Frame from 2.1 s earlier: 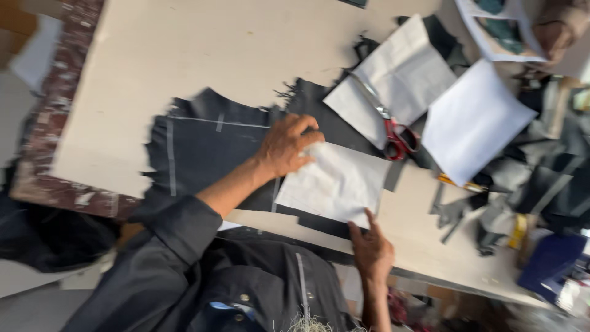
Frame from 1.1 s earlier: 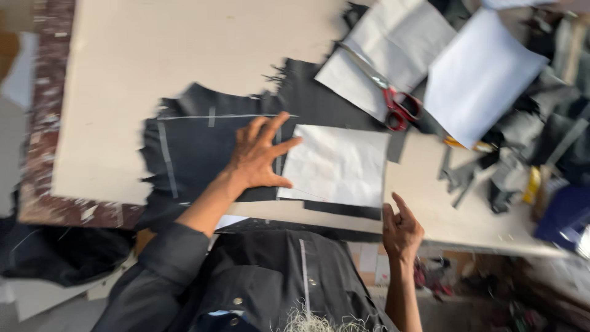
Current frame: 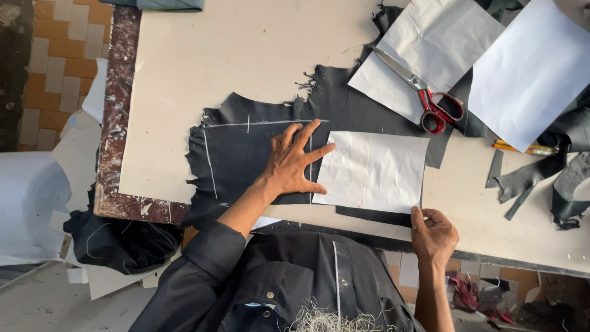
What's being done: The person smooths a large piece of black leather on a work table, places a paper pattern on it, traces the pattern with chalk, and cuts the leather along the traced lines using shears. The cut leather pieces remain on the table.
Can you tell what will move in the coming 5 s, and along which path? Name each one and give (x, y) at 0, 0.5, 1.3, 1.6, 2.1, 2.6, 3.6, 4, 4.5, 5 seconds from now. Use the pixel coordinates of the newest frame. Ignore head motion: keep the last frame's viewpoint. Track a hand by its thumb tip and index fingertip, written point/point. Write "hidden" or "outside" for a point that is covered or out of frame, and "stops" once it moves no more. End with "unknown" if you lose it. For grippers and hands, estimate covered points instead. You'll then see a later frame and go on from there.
left hand: (323, 196)/(333, 147) (327, 197)/(339, 150) (329, 190)/(336, 147) (346, 179)/(362, 146) (361, 186)/(383, 149) (344, 157)/(369, 158) (365, 192)/(373, 156) (364, 189)/(373, 154) (329, 189)/(363, 152) (360, 187)/(371, 151)
right hand: (416, 209)/(418, 214) (420, 211)/(423, 218) (420, 208)/(422, 215) (416, 205)/(419, 214) (409, 204)/(413, 210) (416, 225)/(414, 214) (391, 196)/(387, 193) (393, 197)/(389, 193) (392, 200)/(388, 196) (407, 172)/(410, 165)

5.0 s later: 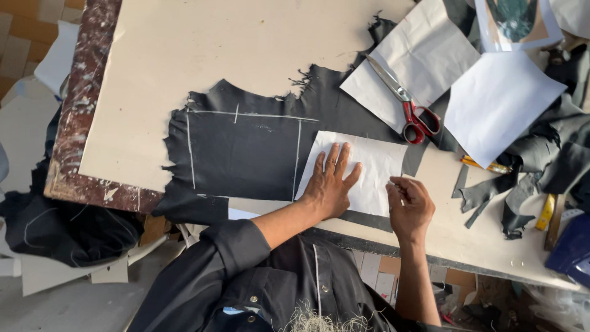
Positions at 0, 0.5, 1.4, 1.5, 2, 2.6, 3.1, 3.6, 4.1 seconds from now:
white paper pattern piece: (354, 172) (356, 169) (355, 173) (355, 174) (357, 172) (364, 176) (360, 167) (370, 164) (370, 164)
small white chalk: hidden hidden hidden hidden hidden (430, 186) (383, 158) (336, 130) (337, 143)
left hand: (342, 195)/(356, 161) (352, 193)/(356, 168) (358, 197)/(365, 163) (358, 198)/(365, 163) (360, 196)/(367, 163) (333, 180)/(351, 169) (375, 197)/(370, 163) (376, 198)/(370, 165) (377, 193)/(377, 177)
right hand: (389, 185)/(393, 178) (343, 146)/(345, 138) (402, 151)/(407, 151) (403, 149)/(408, 150) (404, 148)/(409, 149) (429, 188)/(435, 180) (356, 155)/(357, 146) (341, 131)/(339, 126) (335, 148)/(340, 140)

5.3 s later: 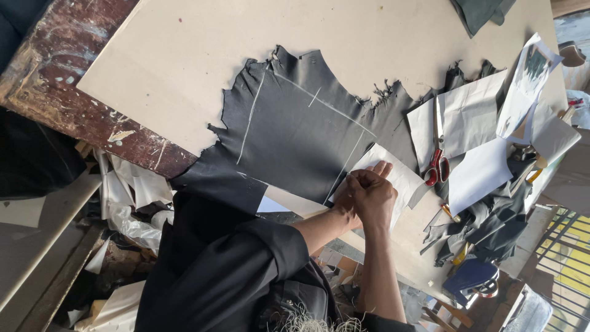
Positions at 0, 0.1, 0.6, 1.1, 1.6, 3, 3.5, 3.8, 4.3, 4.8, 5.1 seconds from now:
white paper pattern piece: (378, 186) (378, 186) (378, 186) (378, 186) (378, 186) (378, 186) (378, 186) (370, 182) (361, 180) (350, 177) (346, 174)
left hand: (381, 202)/(390, 169) (380, 204)/(388, 171) (382, 211)/(389, 178) (383, 205)/(391, 175) (375, 208)/(379, 179) (364, 206)/(377, 181) (360, 202)/(379, 181) (348, 177)/(368, 170) (331, 183)/(362, 173) stops
right hand: (351, 178)/(354, 174) (349, 181)/(351, 175) (377, 177)/(377, 170) (435, 157)/(436, 148) (432, 150)/(434, 145) (424, 193)/(427, 187) (371, 234)/(378, 222) (372, 224)/(373, 219) (374, 229)/(373, 223) (369, 229)/(368, 223) (369, 229)/(367, 223)

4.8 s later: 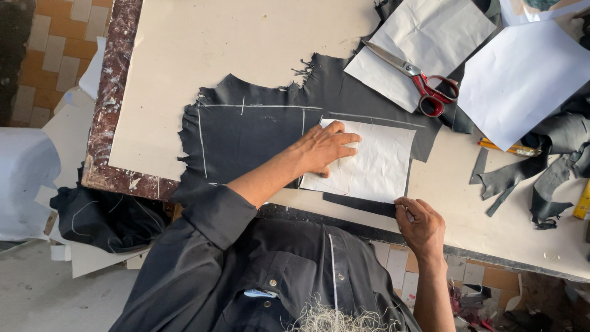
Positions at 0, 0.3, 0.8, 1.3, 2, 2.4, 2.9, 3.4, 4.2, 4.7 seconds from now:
white paper pattern piece: (360, 160) (359, 159) (359, 163) (340, 166) stops
small white chalk: hidden hidden hidden (405, 198) (403, 133) (393, 194) hidden hidden hidden hidden
left hand: (324, 176)/(356, 153) (323, 177)/(356, 153) (337, 163)/(362, 156) (335, 162)/(376, 168) (336, 167)/(376, 170) (339, 163)/(379, 170) (345, 159)/(369, 172) (365, 174)/(372, 134) (345, 163)/(372, 159) (345, 160)/(363, 169)
right hand: (401, 207)/(397, 201) (399, 207)/(395, 201) (399, 213)/(400, 200) (404, 199)/(412, 192) (397, 130)/(403, 123) (389, 195)/(396, 190) (310, 199)/(306, 191) (300, 200)/(295, 194) (301, 200)/(295, 194) (325, 205)/(322, 199)

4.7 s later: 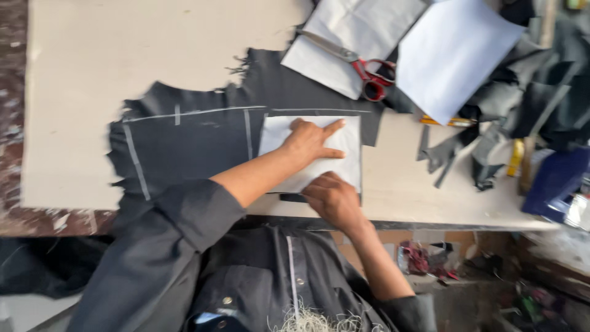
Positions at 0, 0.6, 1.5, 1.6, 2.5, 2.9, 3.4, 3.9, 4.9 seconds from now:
white paper pattern piece: (311, 154) (311, 154) (311, 154) (311, 154) (311, 154) (313, 159) (309, 159) (309, 138) (313, 142)
small white chalk: hidden (395, 187) (380, 193) (381, 197) (374, 200) (366, 200) (354, 218) (331, 210) (317, 200)
left hand: (319, 148)/(337, 155) (314, 140)/(347, 155) (307, 140)/(344, 145) (299, 142)/(341, 145) (278, 211)/(278, 195) (290, 209)/(298, 186) (302, 196)/(303, 186) (299, 160)/(295, 159) (308, 162)/(305, 159)
right hand: (309, 198)/(305, 193) (392, 193)/(390, 188) (382, 197)/(381, 191) (383, 201)/(383, 195) (370, 196)/(375, 189) (368, 200)/(367, 192) (356, 221)/(351, 209) (331, 206)/(328, 200) (317, 204)/(318, 193)

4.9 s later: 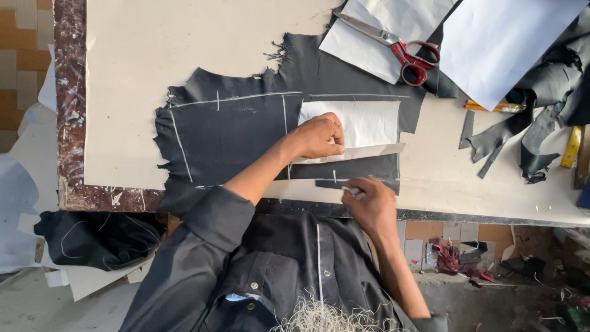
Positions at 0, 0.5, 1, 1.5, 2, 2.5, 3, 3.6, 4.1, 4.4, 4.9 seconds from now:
white paper pattern piece: (350, 131) (458, 180) (464, 144) stops
red-handled shears: (394, 41) (394, 41) (428, 39) (389, 47) (345, 195) (294, 226) (281, 202) (275, 180) (271, 141) (269, 118) (253, 85)
small white chalk: (350, 191) (490, 202) hidden hidden hidden hidden hidden hidden hidden hidden hidden
left hand: (343, 151)/(339, 148) (424, 155)/(420, 159) (364, 153)/(356, 125) (333, 167)/(325, 138) (194, 162)/(167, 139) (237, 170)/(222, 132) (239, 168)/(225, 131) (239, 167)/(224, 129) (238, 163)/(223, 126) stops
right hand: (350, 194)/(351, 184) (483, 194)/(487, 195) (432, 85)/(437, 63) (415, 76)/(420, 76) (372, 235)/(375, 231) (335, 258)/(326, 265) (308, 234)/(310, 246) (304, 208)/(307, 226) (296, 181)/(303, 201) (298, 162)/(307, 183) (295, 135)/(305, 159)

